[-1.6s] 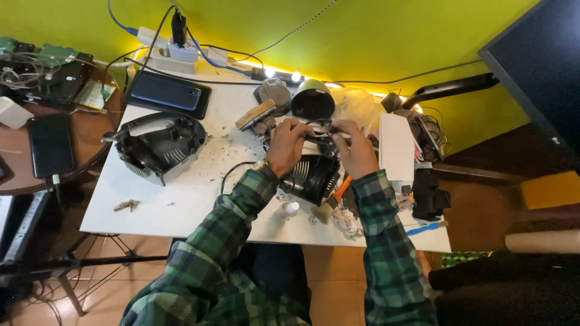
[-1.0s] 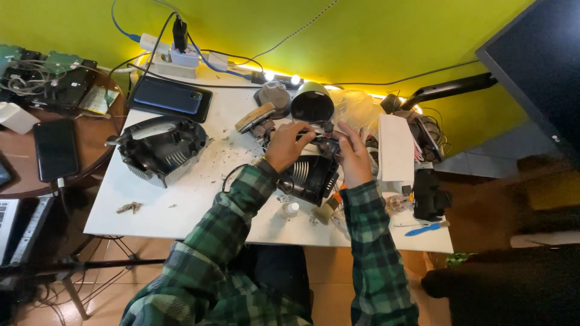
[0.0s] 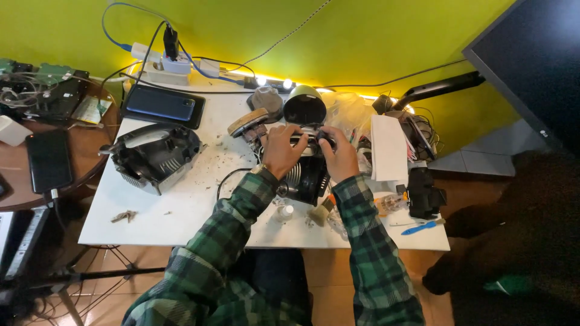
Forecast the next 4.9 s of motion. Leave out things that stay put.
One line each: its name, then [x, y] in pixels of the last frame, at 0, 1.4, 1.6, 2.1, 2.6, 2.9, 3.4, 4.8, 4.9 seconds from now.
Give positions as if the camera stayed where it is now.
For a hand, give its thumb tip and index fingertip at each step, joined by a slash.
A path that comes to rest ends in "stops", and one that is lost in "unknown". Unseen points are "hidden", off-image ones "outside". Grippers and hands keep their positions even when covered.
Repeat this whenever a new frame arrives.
left hand: [307, 135]/[301, 135] [303, 135]/[298, 136] [303, 136]/[299, 135] [296, 136]/[300, 134] [313, 139]/[322, 123] [315, 136]/[323, 127] [315, 138]/[322, 130] [306, 146]/[310, 132] [307, 146]/[307, 129]
right hand: [322, 137]/[325, 125] [317, 148]/[321, 130] [319, 140]/[321, 130] [315, 151]/[324, 123] [315, 157]/[319, 146] [314, 157]/[317, 144] [313, 153]/[314, 143] stops

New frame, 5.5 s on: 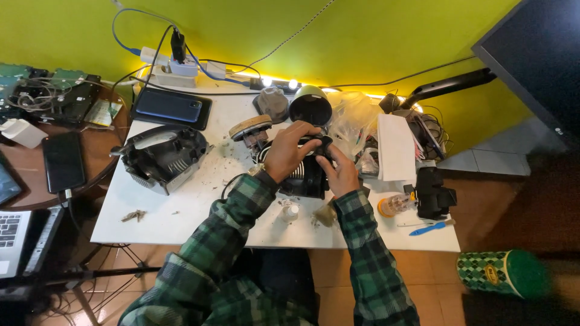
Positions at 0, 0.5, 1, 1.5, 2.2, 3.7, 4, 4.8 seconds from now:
left hand: [320, 139]/[319, 132] [323, 142]/[320, 131] [319, 140]/[323, 131] [290, 144]/[298, 130] [286, 145]/[296, 140] [303, 142]/[307, 136] stops
right hand: [317, 156]/[320, 140] [319, 156]/[321, 140] [316, 155]/[319, 139] [318, 143]/[336, 119] [322, 146]/[327, 130] [313, 148]/[312, 143] [313, 147]/[312, 145] [318, 148]/[314, 147]

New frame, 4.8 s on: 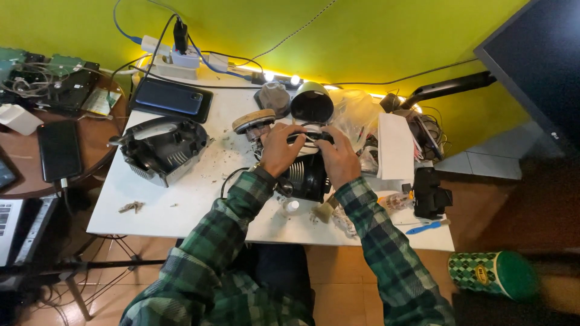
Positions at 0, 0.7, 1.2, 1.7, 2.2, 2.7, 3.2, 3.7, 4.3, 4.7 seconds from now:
left hand: [302, 134]/[306, 130] [306, 134]/[302, 131] [310, 139]/[304, 132] [309, 137]/[303, 133] [308, 135]/[302, 132] [308, 140]/[302, 134] [307, 136]/[302, 132] [306, 140]/[300, 135] [304, 141]/[299, 134] [267, 145]/[269, 137]
right hand: [321, 144]/[317, 143] [324, 136]/[323, 127] [322, 136]/[327, 128] [319, 136]/[326, 124] [314, 140]/[324, 123] [316, 139]/[318, 129] [317, 136]/[319, 127] [313, 138]/[314, 131] [312, 156]/[337, 141] [321, 153]/[341, 140]

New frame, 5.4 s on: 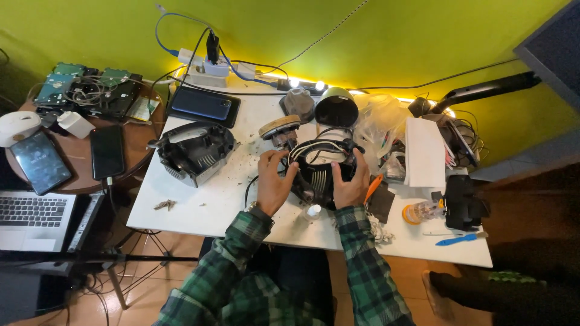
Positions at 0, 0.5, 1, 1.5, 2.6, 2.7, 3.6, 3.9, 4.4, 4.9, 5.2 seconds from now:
left hand: [292, 161]/[288, 152] [301, 152]/[301, 149] [310, 142]/[319, 137] [305, 155]/[326, 140] [293, 157]/[291, 150] [294, 157]/[291, 152] [293, 157]/[294, 157] [300, 158]/[300, 145] [295, 156]/[295, 145] [294, 154]/[295, 144] [291, 158]/[285, 153]

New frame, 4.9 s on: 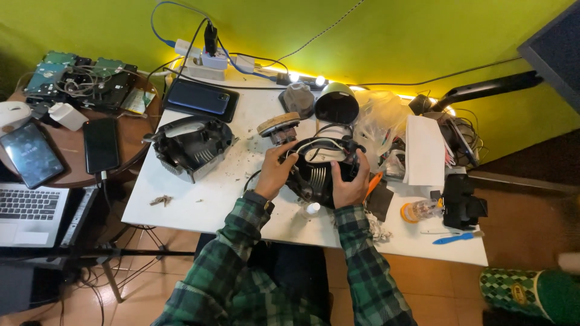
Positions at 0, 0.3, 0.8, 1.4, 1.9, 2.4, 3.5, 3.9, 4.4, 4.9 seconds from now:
left hand: [293, 151]/[294, 141] [290, 155]/[284, 150] [294, 161]/[289, 158] [288, 156]/[287, 148] [289, 158]/[285, 155] [292, 158]/[289, 159] [291, 156]/[288, 155] [284, 156]/[283, 154] [287, 157]/[287, 152] [292, 170]/[295, 161]

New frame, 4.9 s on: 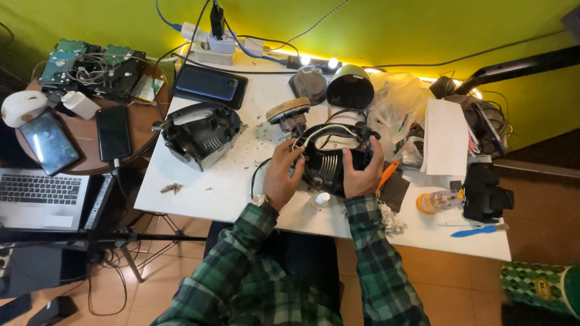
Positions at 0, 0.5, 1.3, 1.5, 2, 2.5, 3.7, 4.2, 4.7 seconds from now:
left hand: [301, 158]/[304, 149] [303, 148]/[299, 144] [299, 151]/[289, 140] [296, 151]/[291, 138] [303, 161]/[290, 140] [294, 163]/[295, 148] [293, 154]/[293, 146] [297, 156]/[290, 138] [300, 147]/[300, 137]

